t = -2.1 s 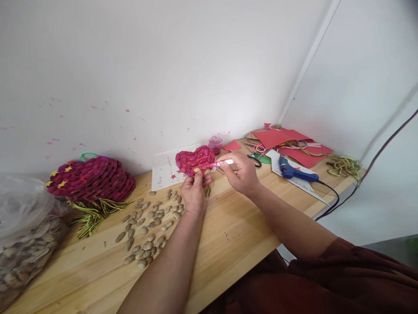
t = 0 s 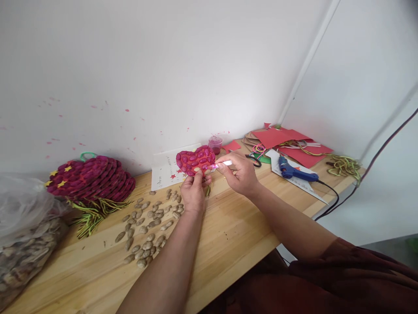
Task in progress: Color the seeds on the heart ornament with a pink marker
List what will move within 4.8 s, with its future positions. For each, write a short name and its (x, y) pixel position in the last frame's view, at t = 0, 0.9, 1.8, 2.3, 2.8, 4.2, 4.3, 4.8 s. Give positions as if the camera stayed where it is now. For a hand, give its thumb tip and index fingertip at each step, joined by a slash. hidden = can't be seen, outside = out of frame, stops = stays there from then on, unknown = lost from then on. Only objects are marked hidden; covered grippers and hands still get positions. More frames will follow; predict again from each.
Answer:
pink seed-covered heart ornament: (196, 161) (196, 161) (197, 161) (199, 161) (201, 160) (206, 159) stops
left hand: (203, 166)/(201, 172) (203, 166)/(201, 172) (206, 167)/(202, 173) (210, 170)/(204, 173) (212, 170)/(206, 173) (213, 170)/(207, 178) stops

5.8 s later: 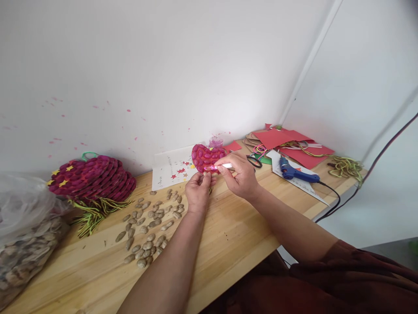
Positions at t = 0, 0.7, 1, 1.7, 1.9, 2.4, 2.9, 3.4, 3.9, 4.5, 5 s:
pink seed-covered heart ornament: (209, 159) (205, 159) (203, 159) (200, 160) (200, 159) (200, 160) (203, 160) (204, 160) stops
pink marker with white barrel: (221, 167) (221, 166) (231, 155) (222, 136) (220, 138) (223, 136) (222, 154) (218, 163) stops
left hand: (214, 170)/(209, 178) (212, 170)/(205, 177) (208, 169)/(202, 175) (206, 168)/(200, 176) (206, 168)/(200, 175) (208, 169)/(201, 176) (209, 170)/(203, 178) (211, 170)/(205, 176) (210, 170)/(203, 177) (211, 171)/(204, 177) (212, 171)/(207, 175)
right hand: (219, 166)/(216, 168) (221, 164)/(218, 166) (231, 152)/(227, 153) (218, 136)/(219, 138) (216, 138)/(218, 140) (221, 135)/(221, 137) (220, 150)/(218, 153) (215, 161)/(213, 163) stops

